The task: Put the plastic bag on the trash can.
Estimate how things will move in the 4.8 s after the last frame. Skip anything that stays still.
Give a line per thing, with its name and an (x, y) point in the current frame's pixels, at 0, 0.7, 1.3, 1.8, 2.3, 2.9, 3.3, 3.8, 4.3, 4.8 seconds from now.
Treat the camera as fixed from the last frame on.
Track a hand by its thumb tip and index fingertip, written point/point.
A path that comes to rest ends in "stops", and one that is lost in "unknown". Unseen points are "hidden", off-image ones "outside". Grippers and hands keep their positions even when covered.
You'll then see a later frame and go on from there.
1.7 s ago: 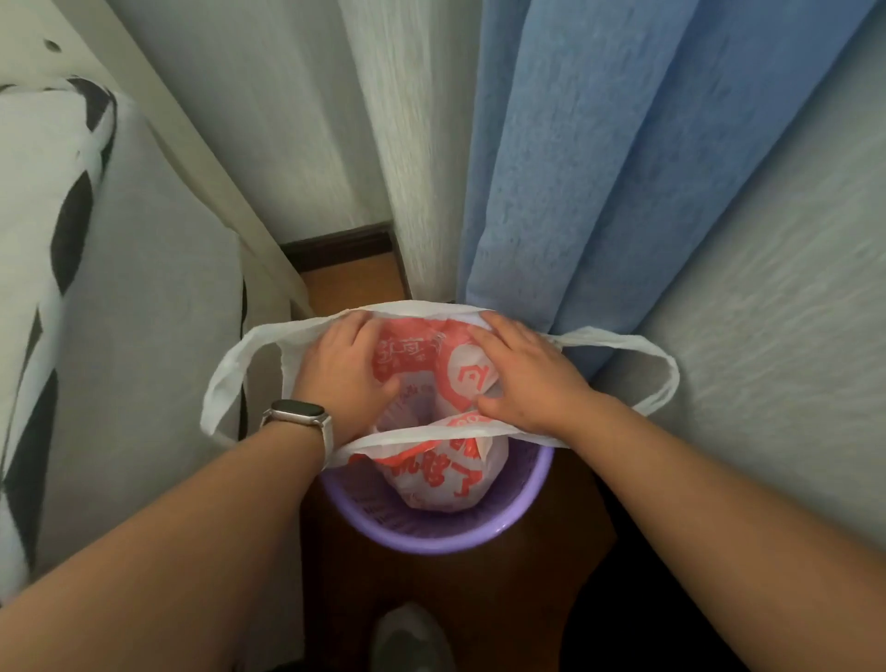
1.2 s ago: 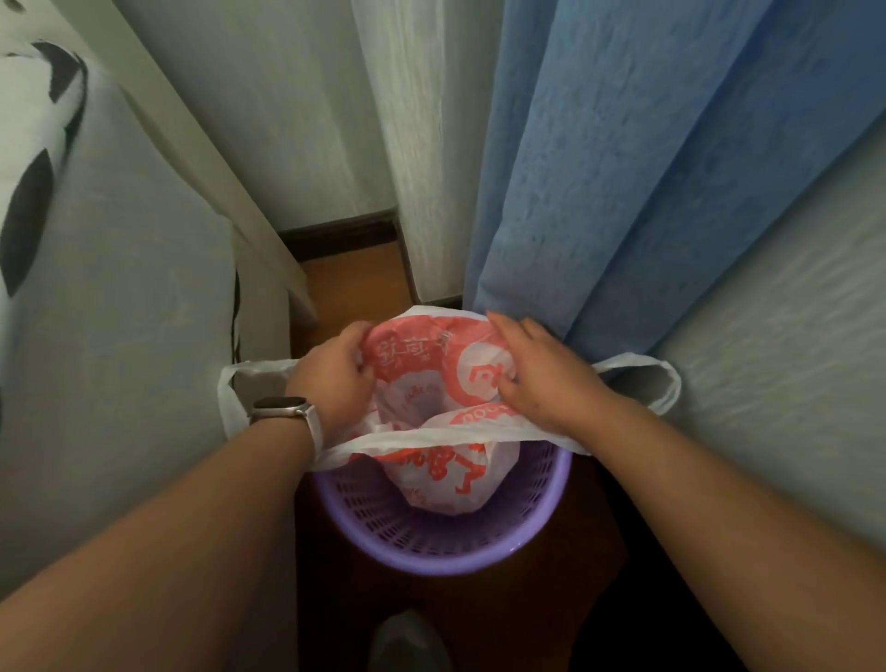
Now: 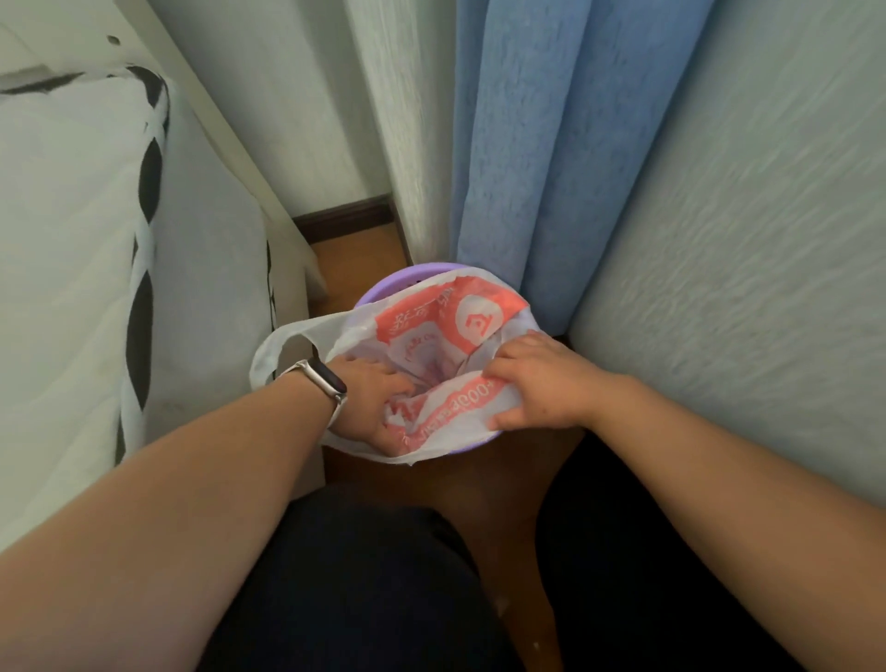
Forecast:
white plastic bag with red print: (436, 360) (449, 302) (456, 304) (449, 296) (444, 292) (421, 289) (418, 299) (427, 329) (422, 360) (420, 362)
purple perforated trash can: (438, 363) (456, 359) (477, 396) (458, 383) (460, 381) (439, 362) (438, 356) (430, 350) stops
left hand: (409, 450)/(415, 390) (410, 353)/(412, 357) (468, 342)/(465, 350) (443, 328)/(443, 321) (446, 330)/(449, 333) (439, 356)/(425, 353) (442, 372)/(443, 359) (464, 418)/(447, 401) (404, 319)/(401, 302) (367, 281)/(373, 276)
right hand: (489, 423)/(484, 377) (500, 348)/(490, 336) (498, 325)/(493, 310) (490, 342)/(496, 353) (470, 331)/(473, 302) (476, 344)/(475, 332) (481, 364)/(480, 355) (485, 403)/(479, 383) (445, 320)/(441, 304) (460, 285)/(464, 269)

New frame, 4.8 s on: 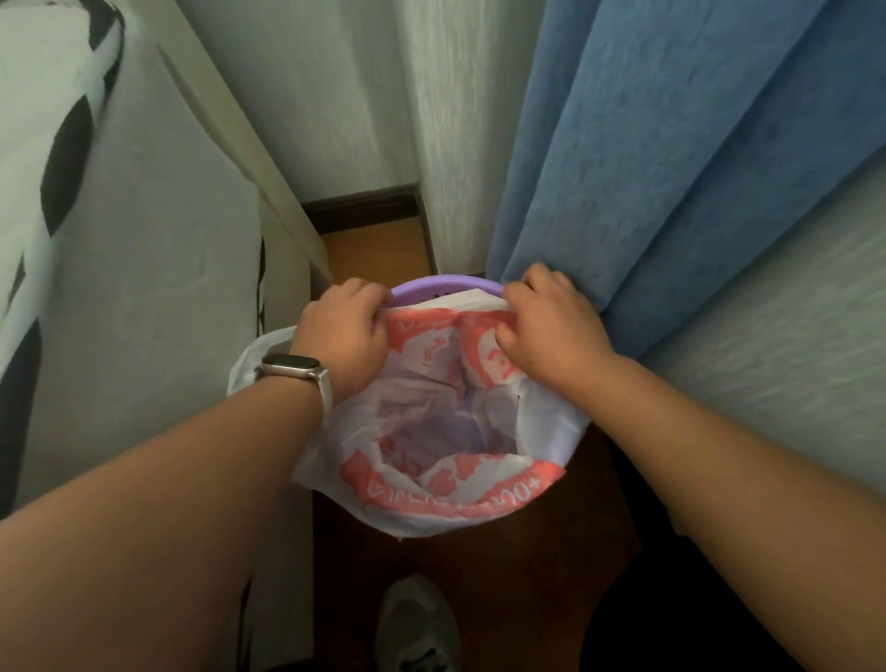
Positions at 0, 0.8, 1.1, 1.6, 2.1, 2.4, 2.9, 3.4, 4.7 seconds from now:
white plastic bag with red print: (440, 412) (448, 413) (438, 400) (441, 410) (450, 410) (447, 414) (452, 408) (457, 408) (510, 324)
purple perforated trash can: (448, 399) (448, 399) (448, 399) (448, 399) (448, 399) (448, 399) (448, 399) (448, 399) (466, 486)
left hand: (383, 304)/(390, 295) (386, 299)/(370, 318) (375, 269)/(370, 284) (371, 311)/(381, 308) (389, 356)/(374, 313) (376, 389)/(357, 330) (375, 383)/(371, 334) (489, 542)/(474, 483) (477, 314)/(471, 320)
right hand: (500, 318)/(506, 296) (507, 305)/(532, 314) (507, 257)/(535, 285) (507, 279)/(533, 295) (521, 323)/(529, 296) (533, 382)/(543, 323) (534, 376)/(549, 328) (514, 505)/(490, 437) (529, 331)/(525, 314)

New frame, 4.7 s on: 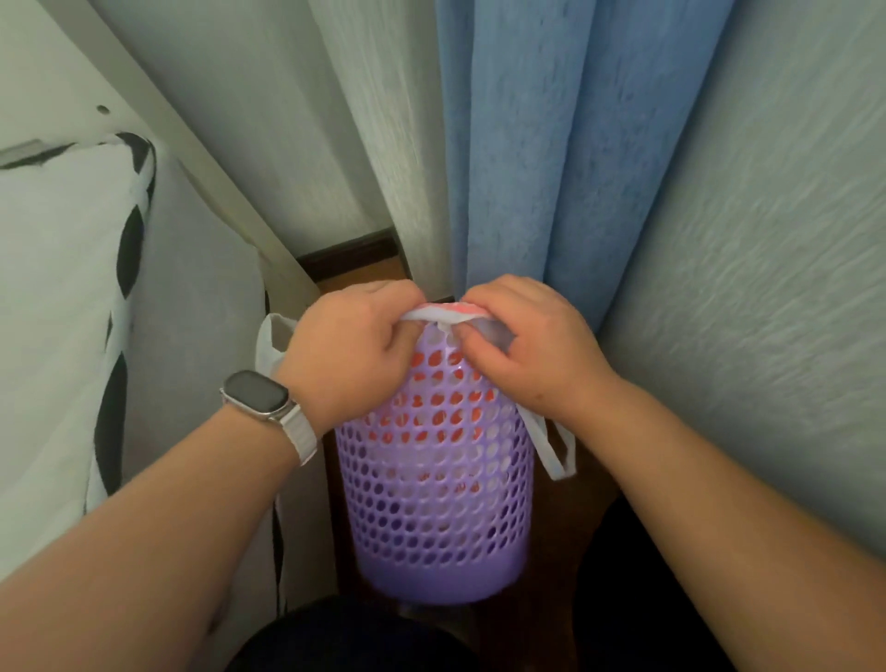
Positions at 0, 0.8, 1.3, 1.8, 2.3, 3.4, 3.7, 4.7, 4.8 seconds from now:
white plastic bag with red print: (446, 319) (430, 246) (415, 253) (437, 264) (425, 268) (405, 252) (408, 258) (421, 254) (424, 254)
purple perforated trash can: (438, 450) (450, 407) (433, 412) (436, 413) (441, 408) (445, 413) (438, 412) stops
left hand: (418, 314)/(418, 320) (403, 263)/(407, 224) (357, 250)/(362, 262) (413, 278)/(419, 231) (363, 249)/(376, 261) (347, 240)/(353, 267) (370, 255)/(382, 241) (345, 242)/(335, 271) (345, 243)/(334, 270)
right hand: (459, 321)/(459, 311) (429, 248)/(487, 253) (439, 246)/(460, 231) (429, 252)/(472, 267) (458, 242)/(486, 249) (471, 229)/(481, 232) (453, 250)/(489, 261) (466, 233)/(473, 241) (466, 233)/(486, 247)

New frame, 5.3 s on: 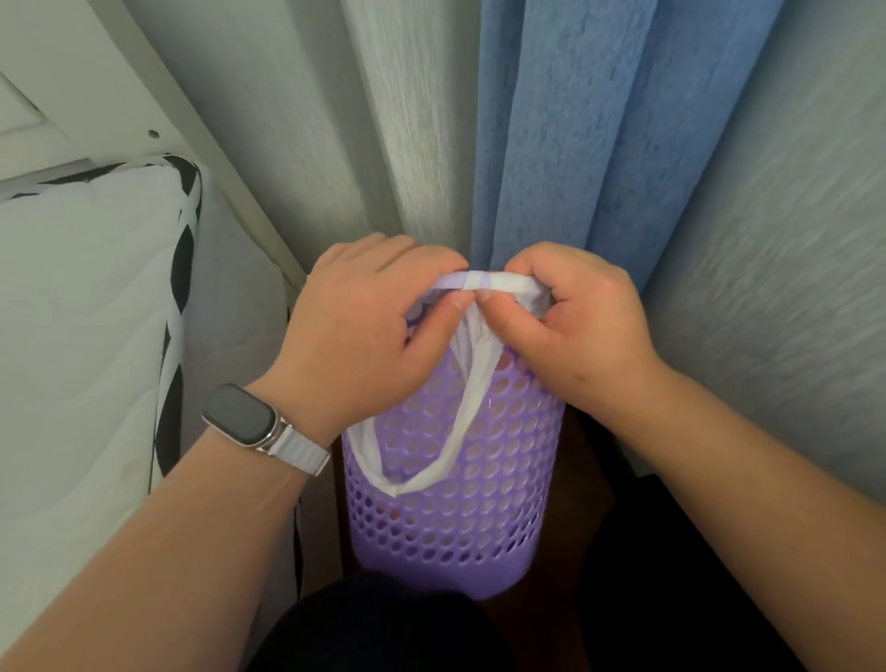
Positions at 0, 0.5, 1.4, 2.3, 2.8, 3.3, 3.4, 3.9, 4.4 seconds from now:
white plastic bag with red print: (473, 294) (462, 280) (468, 271) (476, 292) (471, 281) (485, 299) (485, 302) (470, 277) (475, 282)
purple perforated trash can: (451, 435) (466, 427) (469, 416) (462, 430) (469, 438) (455, 437) (454, 438) (459, 427) (473, 434)
left hand: (463, 277)/(457, 271) (414, 262)/(408, 283) (409, 264)/(413, 281) (455, 291)/(438, 290) (425, 280)/(420, 290) (473, 298)/(478, 276) (466, 303)/(471, 288) (409, 270)/(409, 285) (444, 288)/(441, 276)
right hand: (484, 280)/(506, 296) (506, 272)/(517, 276) (514, 264)/(510, 265) (508, 275)/(513, 268) (512, 277)/(517, 283) (482, 302)/(489, 300) (479, 305)/(486, 300) (511, 268)/(502, 275) (500, 282)/(515, 289)

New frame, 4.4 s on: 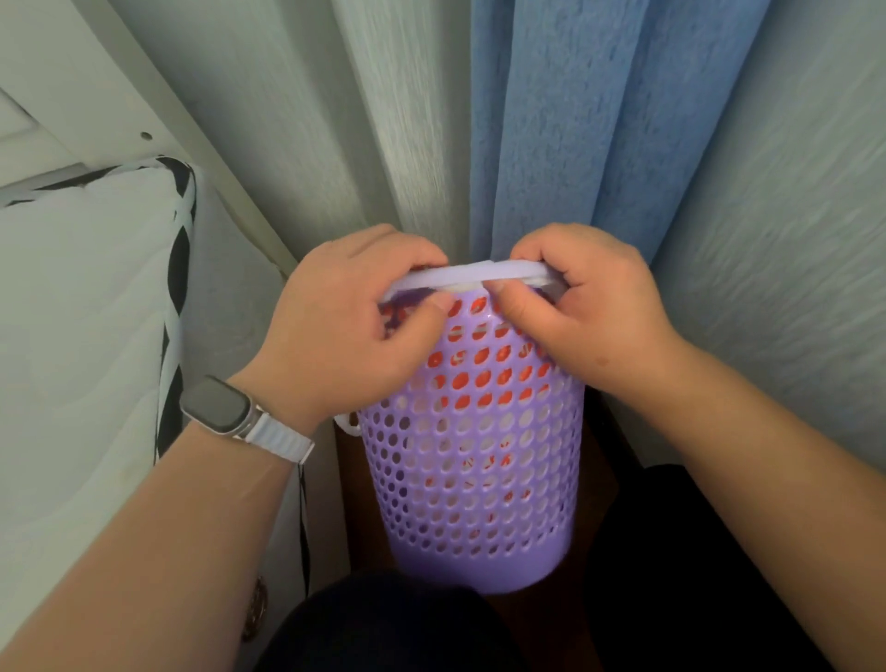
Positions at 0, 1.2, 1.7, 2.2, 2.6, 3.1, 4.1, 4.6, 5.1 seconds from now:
white plastic bag with red print: (471, 274) (479, 299) (483, 297) (479, 310) (480, 309) (488, 306) (490, 303) (484, 308) (484, 298)
purple perforated trash can: (473, 427) (451, 433) (476, 423) (473, 428) (471, 437) (483, 432) (487, 431) (469, 430) (480, 429)
left hand: (439, 281)/(436, 269) (462, 306)/(497, 279) (416, 297)/(440, 288) (461, 307)/(470, 295) (462, 312)/(460, 307) (450, 298)/(440, 311) (447, 284)/(441, 301) (461, 303)/(461, 299) (432, 286)/(442, 290)
right hand: (496, 273)/(511, 280) (482, 300)/(495, 299) (507, 294)/(522, 290) (490, 305)/(522, 307) (486, 306)/(519, 312) (509, 302)/(521, 295) (523, 288)/(540, 294) (497, 306)/(506, 304) (517, 287)/(527, 290)

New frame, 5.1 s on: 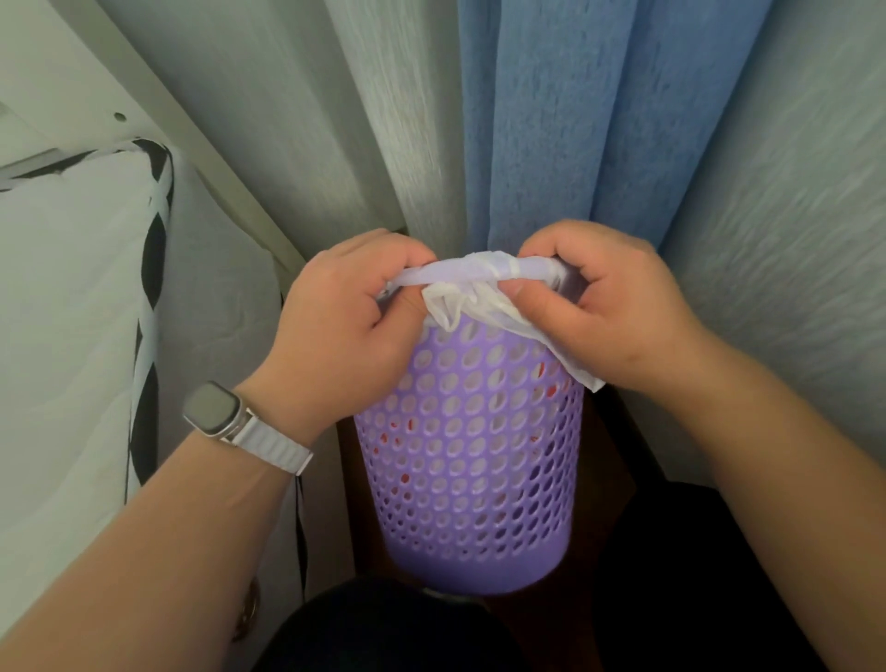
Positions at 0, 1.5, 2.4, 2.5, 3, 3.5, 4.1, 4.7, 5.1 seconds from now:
left hand: (416, 273)/(428, 277) (473, 287)/(469, 264) (459, 282)/(460, 250) (481, 295)/(476, 257) (445, 278)/(445, 287) (471, 290)/(471, 256) (424, 266)/(421, 279) (455, 290)/(464, 281) (417, 276)/(425, 284)
right hand: (510, 271)/(522, 274) (495, 279)/(527, 293) (501, 269)/(530, 281) (495, 281)/(524, 287) (510, 277)/(513, 268) (503, 277)/(528, 281) (524, 269)/(526, 264) (488, 297)/(499, 294) (503, 276)/(519, 275)

